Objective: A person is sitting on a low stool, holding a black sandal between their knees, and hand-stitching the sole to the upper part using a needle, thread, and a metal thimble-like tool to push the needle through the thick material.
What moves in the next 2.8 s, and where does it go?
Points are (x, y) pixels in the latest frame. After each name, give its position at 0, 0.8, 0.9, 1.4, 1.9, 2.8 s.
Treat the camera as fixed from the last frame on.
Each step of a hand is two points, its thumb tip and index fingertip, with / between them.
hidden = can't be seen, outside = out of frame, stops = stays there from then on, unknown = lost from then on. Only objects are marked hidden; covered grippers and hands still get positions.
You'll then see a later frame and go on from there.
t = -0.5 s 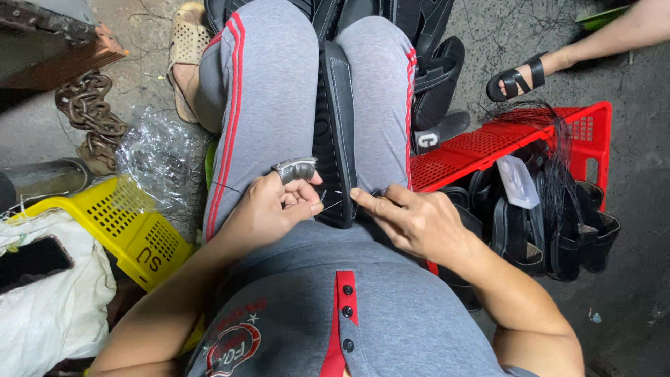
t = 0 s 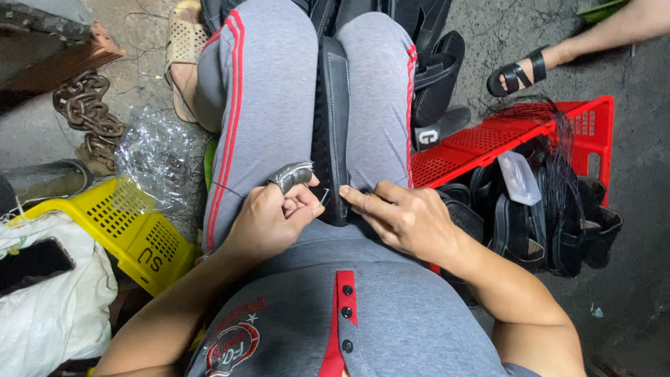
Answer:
stitching awl: (364, 193) (383, 214) (385, 214) (390, 218) (376, 207) (373, 210)
black stitching thread: (322, 197) (351, 201) (357, 198) (335, 201) (330, 204) (328, 202)
left hand: (319, 204)/(321, 203) (346, 216)/(337, 208) (351, 215)/(338, 212) (307, 205)/(282, 210) (303, 223)/(286, 234) (314, 217)/(304, 231)
right hand: (363, 210)/(342, 195) (392, 221)/(375, 207) (388, 223)/(373, 208) (391, 224)/(372, 214) (382, 219)/(369, 207) (382, 223)/(370, 213)

